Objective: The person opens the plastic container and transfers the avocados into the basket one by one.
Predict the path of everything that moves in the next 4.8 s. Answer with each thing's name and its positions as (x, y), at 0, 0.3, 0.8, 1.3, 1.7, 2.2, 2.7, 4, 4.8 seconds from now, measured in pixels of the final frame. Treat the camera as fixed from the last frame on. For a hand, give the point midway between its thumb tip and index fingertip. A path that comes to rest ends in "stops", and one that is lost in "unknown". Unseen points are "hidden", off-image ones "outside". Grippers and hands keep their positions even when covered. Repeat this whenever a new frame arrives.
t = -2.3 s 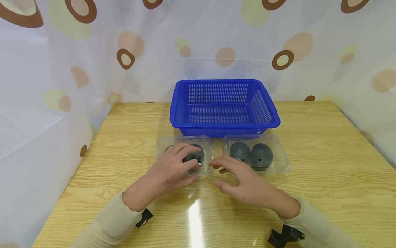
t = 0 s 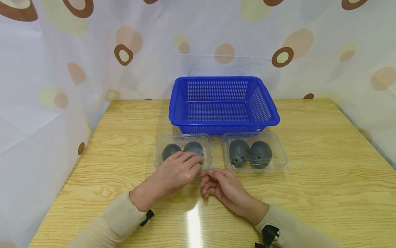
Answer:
left hand: (201, 161) (200, 161) (200, 160) (201, 160) (204, 161) (208, 161) (209, 152) (194, 154) (189, 137)

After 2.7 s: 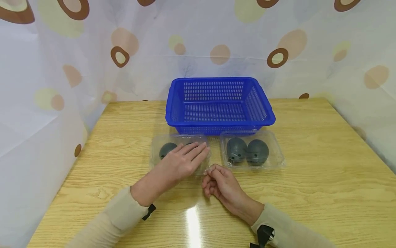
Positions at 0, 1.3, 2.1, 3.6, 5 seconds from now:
dark green avocado: (190, 153) (190, 153) (190, 153) (190, 153) (188, 161)
left hand: (206, 152) (191, 154) (186, 137) (179, 152) (179, 156)
right hand: (211, 170) (209, 171) (209, 172) (214, 174) (193, 158)

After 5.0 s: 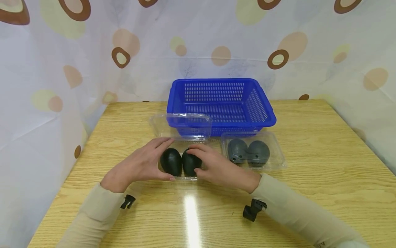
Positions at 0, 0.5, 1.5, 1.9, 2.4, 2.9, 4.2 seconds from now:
dark green avocado: (192, 162) (190, 162) (192, 159) (193, 155) (200, 151) (215, 147) (238, 106)
right hand: (195, 159) (192, 159) (193, 158) (195, 154) (200, 149) (214, 145) (239, 107)

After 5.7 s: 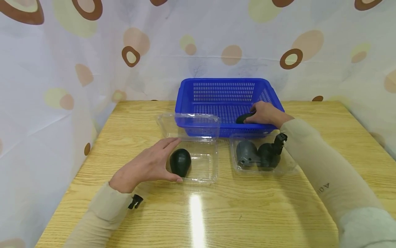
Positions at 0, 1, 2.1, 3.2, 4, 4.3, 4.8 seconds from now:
dark green avocado: (180, 163) (180, 163) (180, 163) (179, 161) (179, 162) (184, 159) (194, 153)
right hand: (250, 117) (247, 117) (206, 154) (182, 159) (180, 161) (184, 156) (193, 152)

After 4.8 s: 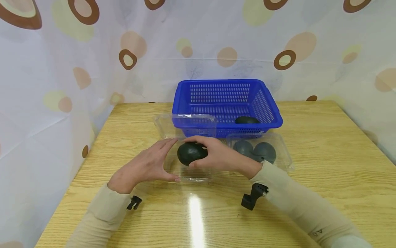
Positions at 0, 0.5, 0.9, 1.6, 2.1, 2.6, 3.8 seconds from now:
dark green avocado: (192, 154) (200, 153) (211, 149) (227, 138) (235, 127) (236, 116) (229, 115)
right hand: (191, 152) (199, 152) (209, 148) (225, 137) (233, 127) (233, 115) (228, 117)

